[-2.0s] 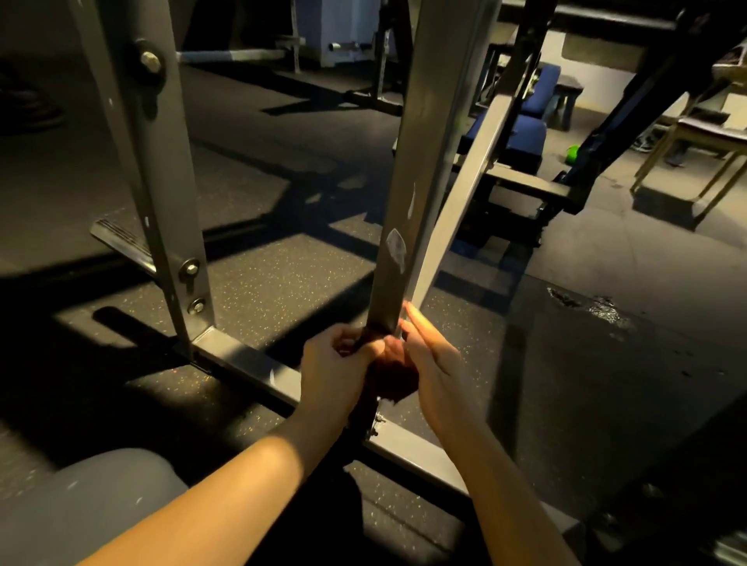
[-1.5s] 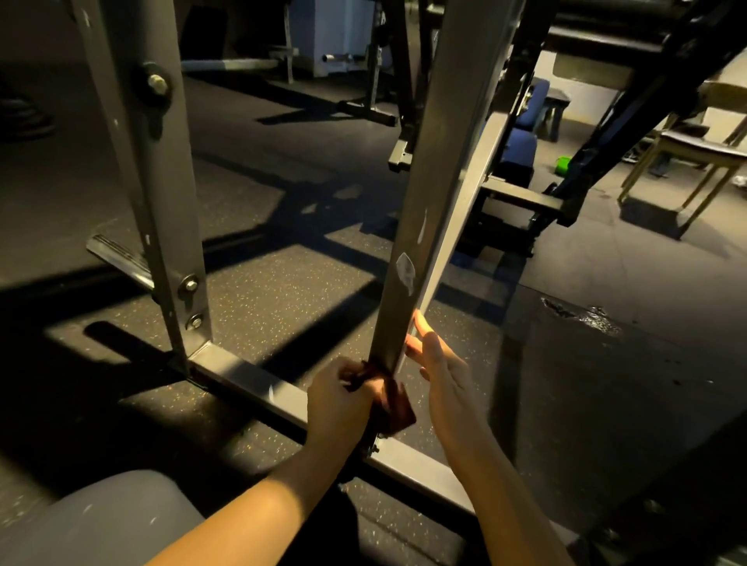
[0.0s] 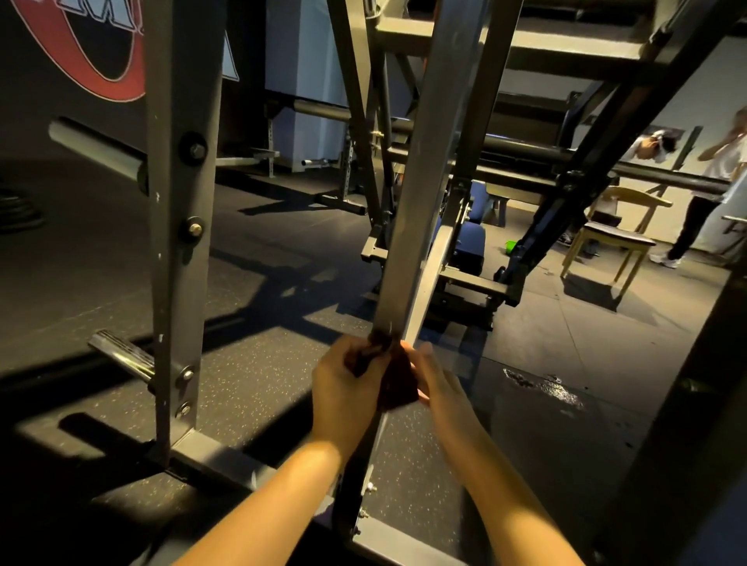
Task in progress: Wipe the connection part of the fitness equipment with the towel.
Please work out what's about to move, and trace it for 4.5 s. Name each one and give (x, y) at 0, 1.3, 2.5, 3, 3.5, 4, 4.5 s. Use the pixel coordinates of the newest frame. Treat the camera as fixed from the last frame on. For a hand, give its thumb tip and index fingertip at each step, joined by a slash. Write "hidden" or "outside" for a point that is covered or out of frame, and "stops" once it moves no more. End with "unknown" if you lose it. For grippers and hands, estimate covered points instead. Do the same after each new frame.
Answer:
dark red towel: (393, 373) (394, 364) (385, 346) (402, 269) (406, 236) (417, 142) (440, 100)
left hand: (383, 361)/(381, 355) (386, 344)/(384, 335) (384, 328)/(384, 316) (407, 259)/(400, 242) (413, 223)/(405, 202) (430, 112)/(417, 90) (449, 58)/(435, 39)
right hand: (422, 346)/(393, 358) (418, 330)/(392, 344) (431, 293)/(408, 294) (442, 290)/(406, 293) (467, 211)/(427, 217) (500, 155)/(437, 162) (494, 57)/(468, 93)

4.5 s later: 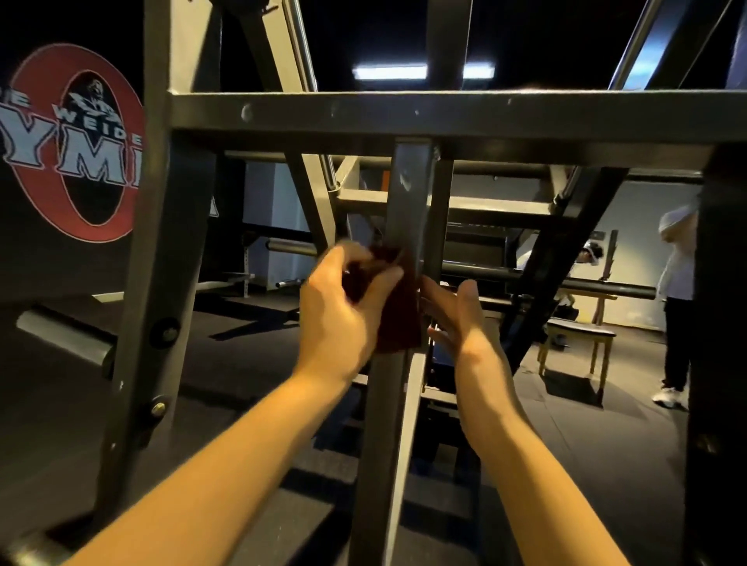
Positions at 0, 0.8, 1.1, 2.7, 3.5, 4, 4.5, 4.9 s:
dark red towel: (394, 303) (408, 200) (406, 211) (371, 306) (709, 30) (522, 91) (493, 80) (351, 76)
left hand: (398, 272)/(385, 260) (409, 163)/(393, 162) (405, 174)/(386, 174) (361, 281)/(355, 274) (389, 36)/(390, 35) (351, 115)/(356, 109) (348, 105)/(356, 108) (278, 99)/(298, 96)
right hand: (434, 280)/(418, 295) (461, 259)/(416, 277) (469, 274)/(421, 283) (431, 283)/(421, 298) (729, 26)/(739, 9) (542, 95)/(528, 79) (507, 81)/(502, 67) (366, 75)/(359, 71)

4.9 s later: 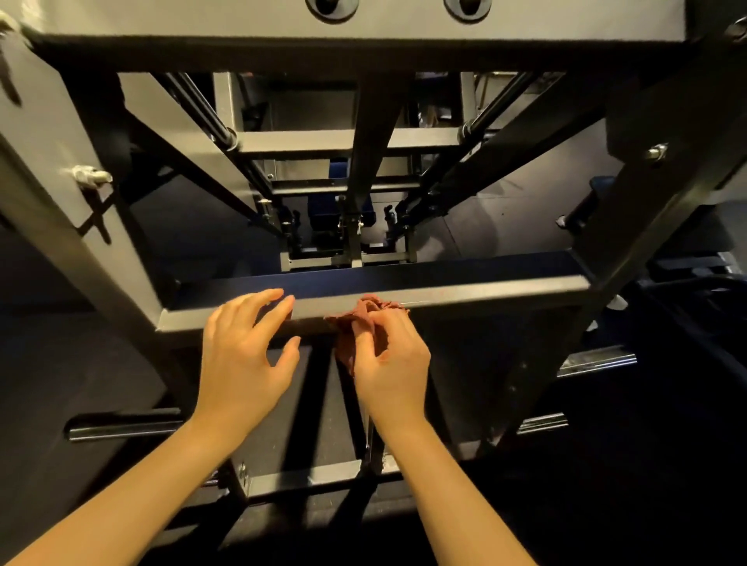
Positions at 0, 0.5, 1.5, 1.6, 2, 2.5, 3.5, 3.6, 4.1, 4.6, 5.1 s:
dark red towel: (357, 329) (329, 349) (255, 351) (322, 342) (203, 360) (176, 362) (109, 368) (108, 353) (3, 216) outside (82, 303)
left hand: (294, 339)/(289, 299) (277, 349)/(271, 305) (217, 377)/(208, 319) (222, 376)/(208, 318) (149, 380)/(115, 335) (142, 355)/(110, 317) (84, 370)/(82, 322) (83, 352)/(79, 331) outside outside (72, 300)/(40, 293)
right hand: (366, 323)/(359, 318) (344, 337)/(336, 333) (267, 337)/(258, 332) (333, 332)/(323, 326) (208, 346)/(201, 341) (173, 359)/(165, 352) (107, 331)/(89, 328) (105, 319)/(85, 310) (26, 210)/(23, 161) outside/(4, 96) (121, 259)/(118, 237)

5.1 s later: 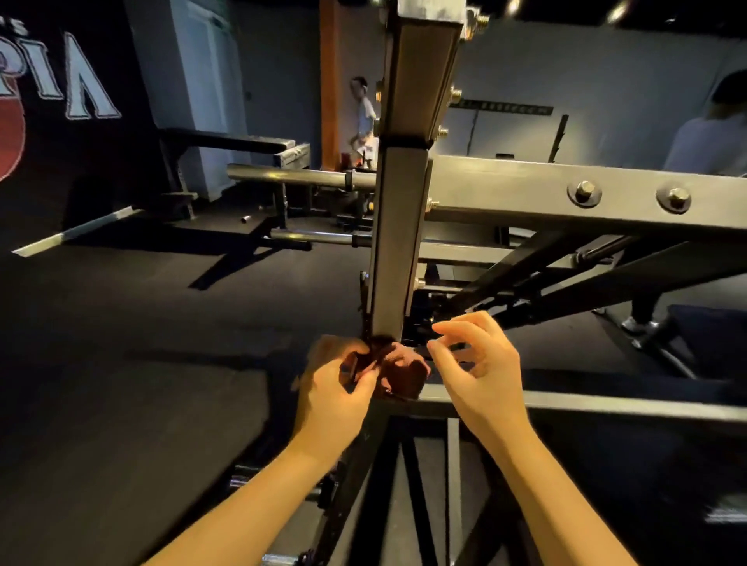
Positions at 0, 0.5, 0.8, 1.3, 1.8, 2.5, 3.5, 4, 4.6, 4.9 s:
dark red towel: (393, 369) (401, 397) (403, 387) (401, 367) (387, 392) (381, 424) (358, 494) (370, 475) (350, 497) (351, 512)
left hand: (377, 365)/(378, 358) (374, 397)/(372, 386) (377, 380)/(372, 377) (406, 386)/(383, 365) (384, 408)/(371, 391) (375, 437)/(365, 421) (357, 499)/(357, 487) (313, 496)/(317, 480) (328, 503)/(332, 472) (326, 507)/(330, 485)
right hand: (430, 342)/(431, 326) (436, 388)/(434, 357) (441, 400)/(433, 366) (445, 414)/(436, 380) (438, 418)/(433, 385) (400, 449)/(393, 425) (377, 479)/(377, 472) (371, 469)/(392, 456) (354, 496)/(359, 486) (351, 512)/(355, 500)

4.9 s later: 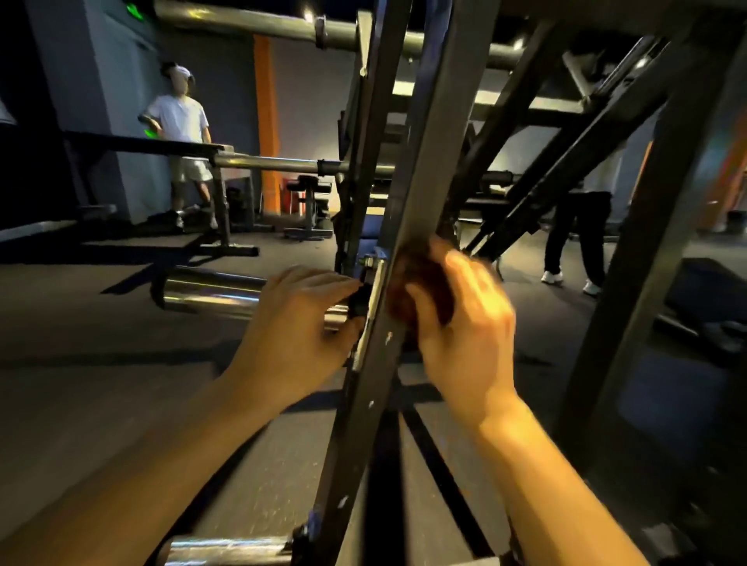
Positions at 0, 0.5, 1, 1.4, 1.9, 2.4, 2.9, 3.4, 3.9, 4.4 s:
dark red towel: (419, 286) (387, 359) (375, 404) (365, 472) (358, 484) (363, 459) (350, 491) (339, 536) outside outside
left hand: (360, 324)/(362, 288) (337, 352)/(343, 306) (336, 371)/(334, 327) (333, 402)/(337, 372) (328, 439)/(347, 422) (324, 460)/(344, 442) (317, 510)/(324, 487) (309, 528)/(317, 497) (303, 534)/(304, 499) (308, 548)/(310, 512)
right hand: (421, 288)/(426, 258) (388, 353)/(382, 329) (374, 405)/(367, 379) (358, 479)/(347, 462) (352, 492)/(348, 473) (357, 472)/(358, 451) (353, 492)/(356, 473) (338, 541)/(339, 528) outside/(333, 564) (344, 565)/outside

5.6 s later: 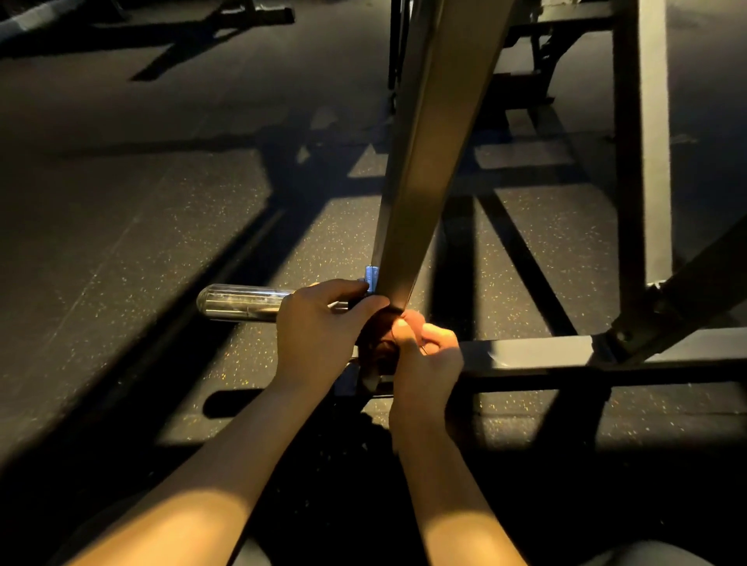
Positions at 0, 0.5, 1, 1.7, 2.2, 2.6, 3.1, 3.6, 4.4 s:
dark red towel: (389, 337) (387, 348) (378, 385) (484, 376) (514, 339) (518, 342) (495, 340) (583, 337) (573, 337)
right hand: (401, 332)/(398, 335) (395, 327)/(391, 328) (379, 364)/(378, 366) (495, 366)/(496, 356) (507, 354)/(504, 340) (531, 365)/(510, 353) (500, 378)/(483, 344) (591, 369)/(578, 352) (565, 355)/(561, 349)

